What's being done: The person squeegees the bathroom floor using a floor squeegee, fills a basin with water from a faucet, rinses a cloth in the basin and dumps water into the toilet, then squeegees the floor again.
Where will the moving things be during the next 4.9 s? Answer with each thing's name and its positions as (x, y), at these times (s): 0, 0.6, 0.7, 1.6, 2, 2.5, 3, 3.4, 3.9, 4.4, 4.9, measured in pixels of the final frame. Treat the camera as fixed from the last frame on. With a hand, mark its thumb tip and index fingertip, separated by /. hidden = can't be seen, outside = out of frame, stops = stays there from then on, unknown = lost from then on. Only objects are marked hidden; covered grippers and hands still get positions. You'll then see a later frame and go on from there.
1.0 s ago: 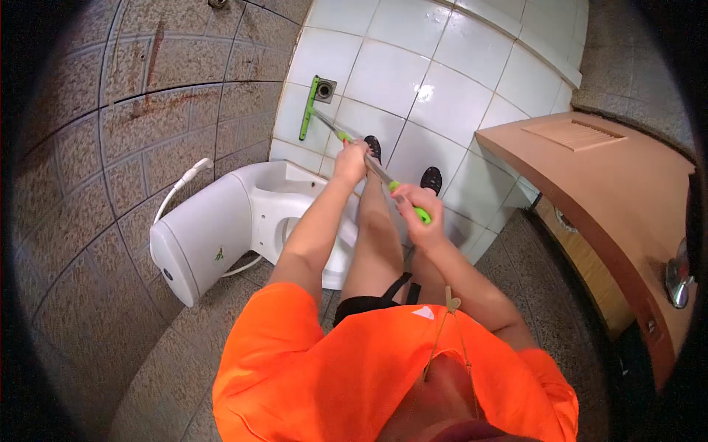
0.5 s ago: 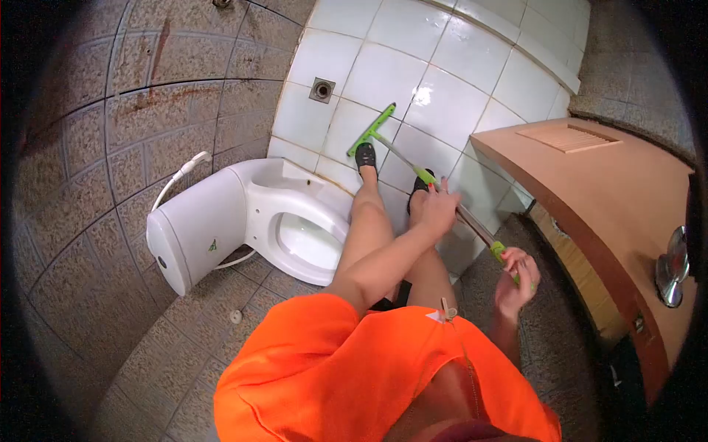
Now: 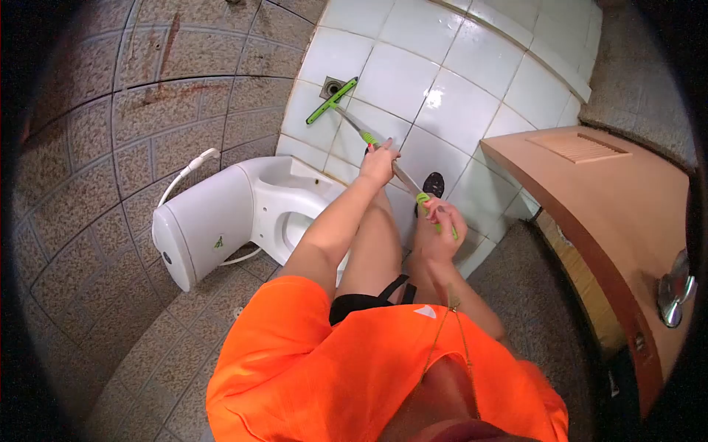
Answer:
green floor squeegee with metal handle: (374, 144) (498, 93) (492, 77) (270, 92) (292, 147) (292, 116) (320, 131) (315, 133) (331, 109) (325, 121) (303, 116)
left hand: (391, 165)/(397, 158) (516, 127)/(510, 121) (511, 107)/(505, 101) (296, 118)/(291, 109) (315, 174)/(309, 164) (320, 123)/(320, 119) (354, 139)/(351, 141) (336, 128)/(335, 133) (370, 113)/(361, 120) (358, 122)/(354, 129) (332, 115)/(330, 121)
right hand: (441, 209)/(432, 213) (526, 187)/(529, 201) (470, 129)/(479, 138) (254, 202)/(251, 193) (295, 272)/(290, 262) (313, 161)/(317, 161) (344, 186)/(354, 187) (331, 132)/(341, 138) (369, 125)/(381, 134) (340, 123)/(359, 131) (325, 112)/(332, 122)

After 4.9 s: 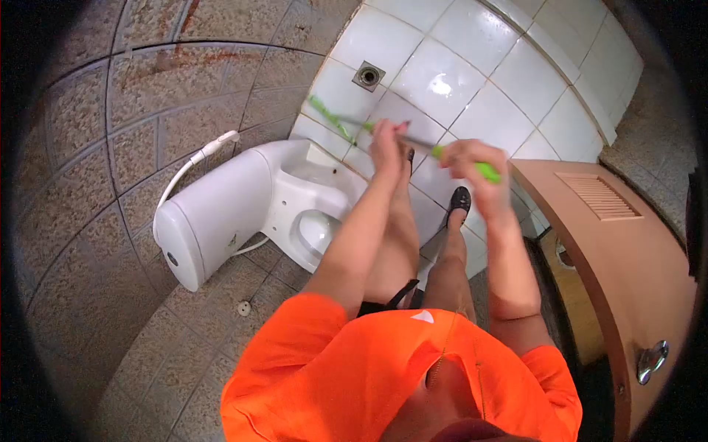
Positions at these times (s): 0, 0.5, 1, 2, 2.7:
green floor squeegee with metal handle: (387, 133) (424, 72) (427, 146) (457, 209) (525, 210)
left hand: (403, 128)/(398, 133) (428, 84)/(429, 77) (432, 163)/(430, 158) (465, 227)/(463, 219) (540, 227)/(534, 223)
right hand: (454, 163)/(455, 174) (493, 150)/(487, 139) (472, 248)/(471, 252) (512, 293)/(507, 289) (573, 313)/(572, 308)

